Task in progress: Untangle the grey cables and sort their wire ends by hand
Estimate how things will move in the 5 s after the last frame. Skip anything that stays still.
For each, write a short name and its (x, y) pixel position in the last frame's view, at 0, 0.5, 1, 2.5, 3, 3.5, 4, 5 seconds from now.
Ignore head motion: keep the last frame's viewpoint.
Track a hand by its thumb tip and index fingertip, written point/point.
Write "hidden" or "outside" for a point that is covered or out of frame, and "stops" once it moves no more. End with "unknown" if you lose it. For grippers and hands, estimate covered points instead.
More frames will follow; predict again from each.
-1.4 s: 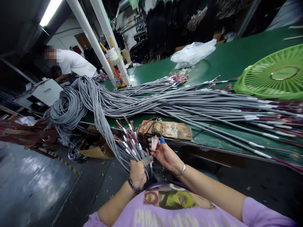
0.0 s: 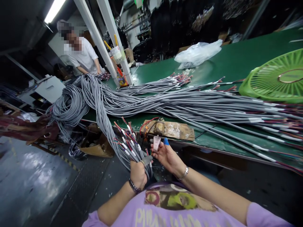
bunch of grey cables: (135, 153) (139, 156) (134, 150) (138, 151) (141, 148) (140, 149) (138, 153) (138, 155)
left hand: (151, 155)/(147, 157) (155, 161)/(151, 159) (151, 153)/(146, 154) (153, 155)/(148, 156) (157, 154)/(152, 154) (156, 154)/(151, 155) (156, 158)/(151, 158) (156, 161)/(151, 160)
right hand: (164, 139)/(157, 144) (150, 157)/(153, 159) (159, 139)/(155, 145) (161, 138)/(158, 145) (159, 138)/(156, 141) (160, 137)/(154, 141) (163, 141)/(159, 148) (157, 154)/(160, 155)

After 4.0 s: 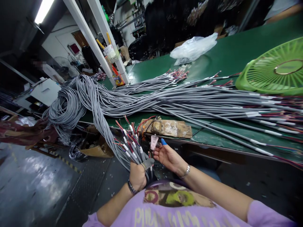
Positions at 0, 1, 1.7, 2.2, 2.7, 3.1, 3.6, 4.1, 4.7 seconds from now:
bunch of grey cables: (136, 154) (136, 156) (131, 149) (134, 150) (133, 155) (135, 157) (130, 152) (134, 152) (140, 158)
left hand: (154, 158)/(148, 158) (153, 161)/(149, 160) (148, 153)/(144, 154) (151, 151)/(148, 151) (150, 156)/(146, 156) (154, 163)/(149, 160) (150, 156)/(147, 155) (152, 157)/(149, 156) (159, 167)/(157, 162)
right hand: (160, 140)/(157, 147) (155, 154)/(158, 154) (157, 138)/(153, 146) (155, 135)/(151, 140) (158, 148)/(154, 152) (150, 155)/(155, 159) (156, 136)/(152, 142) (157, 136)/(153, 142) (152, 163)/(154, 164)

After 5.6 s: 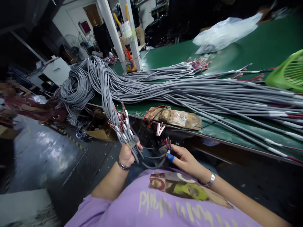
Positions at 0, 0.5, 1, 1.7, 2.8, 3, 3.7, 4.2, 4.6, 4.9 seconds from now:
bunch of grey cables: (128, 136) (133, 142) (141, 142) (149, 143) (143, 142) (148, 143) (143, 143) (143, 143) (143, 142) (141, 141)
left hand: (138, 139)/(137, 143) (145, 150)/(143, 154) (155, 147)/(154, 146) (163, 156)/(162, 152) (158, 147)/(155, 148) (162, 152)/(160, 148) (157, 150)/(154, 150) (158, 149)/(155, 149) (158, 148)/(156, 147) (154, 148)/(151, 146)
right hand: (166, 154)/(161, 152) (168, 158)/(165, 156) (151, 154)/(156, 158) (156, 147)/(159, 150) (159, 146)/(161, 148) (155, 148)/(158, 148) (156, 147)/(157, 149) (158, 146)/(159, 147) (156, 145)/(159, 147) (164, 139)/(164, 143)

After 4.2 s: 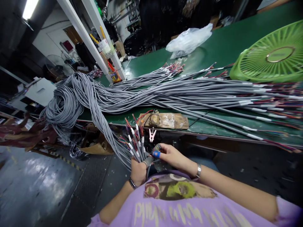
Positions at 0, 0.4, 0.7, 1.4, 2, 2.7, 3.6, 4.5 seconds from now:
bunch of grey cables: (139, 153) (138, 152) (136, 151) (140, 142) (140, 145) (139, 140) (138, 148) (139, 144)
left hand: (154, 156)/(151, 157) (153, 155)/(151, 155) (150, 155)/(147, 154) (156, 147)/(152, 143) (156, 150)/(152, 149) (155, 145)/(152, 145) (154, 152)/(150, 152) (154, 150)/(149, 147)
right hand: (153, 153)/(155, 154) (151, 152)/(154, 154) (158, 144)/(159, 149) (154, 129)/(150, 135) (157, 128)/(151, 135) (156, 130)/(152, 138) (156, 132)/(152, 137) (156, 128)/(150, 134)

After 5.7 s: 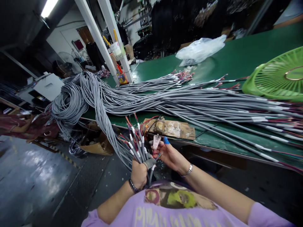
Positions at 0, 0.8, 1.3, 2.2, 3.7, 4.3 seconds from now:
left hand: (155, 158)/(151, 157) (156, 161)/(152, 157) (152, 157)/(148, 154) (156, 161)/(152, 156) (152, 156)/(147, 151) (155, 154)/(150, 149)
right hand: (163, 138)/(156, 145) (154, 158)/(154, 160) (154, 158)/(156, 159) (152, 158)/(157, 161) (159, 137)/(155, 142) (160, 134)/(152, 140)

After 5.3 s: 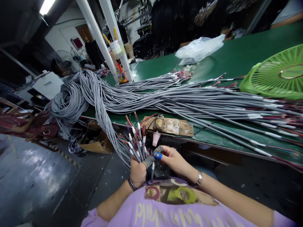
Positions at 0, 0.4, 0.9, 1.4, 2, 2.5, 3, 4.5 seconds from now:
bunch of grey cables: (140, 153) (140, 153) (135, 151) (140, 146) (140, 150) (138, 147) (140, 148) (137, 152)
left hand: (154, 156)/(151, 153) (155, 157)/(151, 154) (150, 155)/(145, 153) (155, 150)/(150, 146) (155, 154)/(150, 149) (153, 150)/(149, 148) (154, 151)/(149, 147) (151, 155)/(147, 152)
right hand: (154, 155)/(157, 157) (153, 154)/(156, 156) (164, 141)/(158, 149) (159, 133)/(152, 141) (159, 133)/(153, 139) (158, 135)/(157, 142) (158, 132)/(153, 137) (155, 156)/(158, 160)

